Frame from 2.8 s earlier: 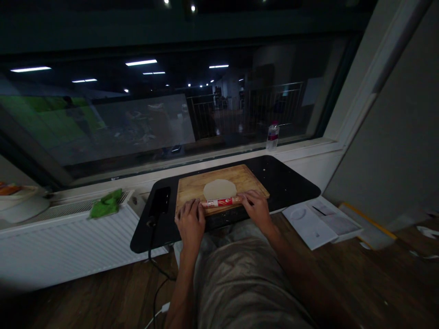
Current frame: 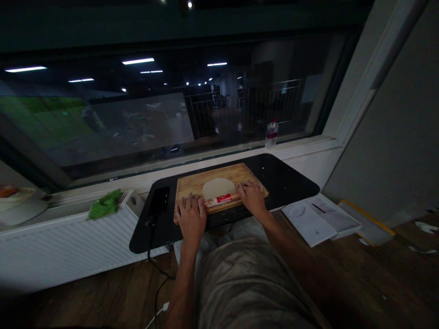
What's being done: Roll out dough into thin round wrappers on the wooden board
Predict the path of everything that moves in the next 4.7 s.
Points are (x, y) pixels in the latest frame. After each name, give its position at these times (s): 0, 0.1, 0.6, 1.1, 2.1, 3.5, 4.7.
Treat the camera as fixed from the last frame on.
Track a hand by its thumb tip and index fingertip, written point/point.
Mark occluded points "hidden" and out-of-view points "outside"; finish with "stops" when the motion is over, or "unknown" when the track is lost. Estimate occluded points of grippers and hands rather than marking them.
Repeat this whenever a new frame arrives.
left hand: (200, 201)/(200, 195) (199, 201)/(200, 195) (200, 193)/(200, 192) (201, 194)/(199, 194) (198, 196)/(194, 198) (201, 198)/(198, 202) (211, 202)/(206, 202)
right hand: (238, 186)/(236, 192) (238, 185)/(236, 191) (238, 181)/(237, 188) (244, 193)/(237, 193) (244, 191)/(241, 196) (234, 186)/(235, 189) (235, 186)/(237, 190)

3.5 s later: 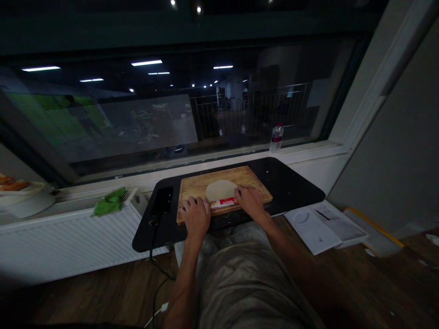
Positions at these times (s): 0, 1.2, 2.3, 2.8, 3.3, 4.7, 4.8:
wooden rolling pin with red and white label: (222, 203) (226, 204) (224, 196) (221, 188) (218, 186) (220, 176) (219, 175)
left hand: (204, 200)/(200, 204) (213, 204)/(209, 204) (216, 198)/(212, 194) (212, 186)/(211, 182) (198, 182)/(197, 174) (212, 187)/(209, 187) (212, 187)/(209, 187)
right hand: (238, 189)/(238, 192) (238, 189)/(240, 193) (235, 180)/(235, 181) (231, 176)/(231, 176) (227, 180)/(226, 180) (227, 179)/(225, 174) (227, 179)/(225, 173)

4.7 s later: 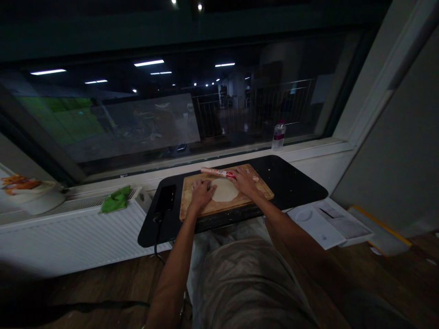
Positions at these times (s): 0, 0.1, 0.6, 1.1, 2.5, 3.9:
wooden rolling pin with red and white label: (222, 174) (221, 173) (221, 174) (221, 173) (221, 174) (224, 184)

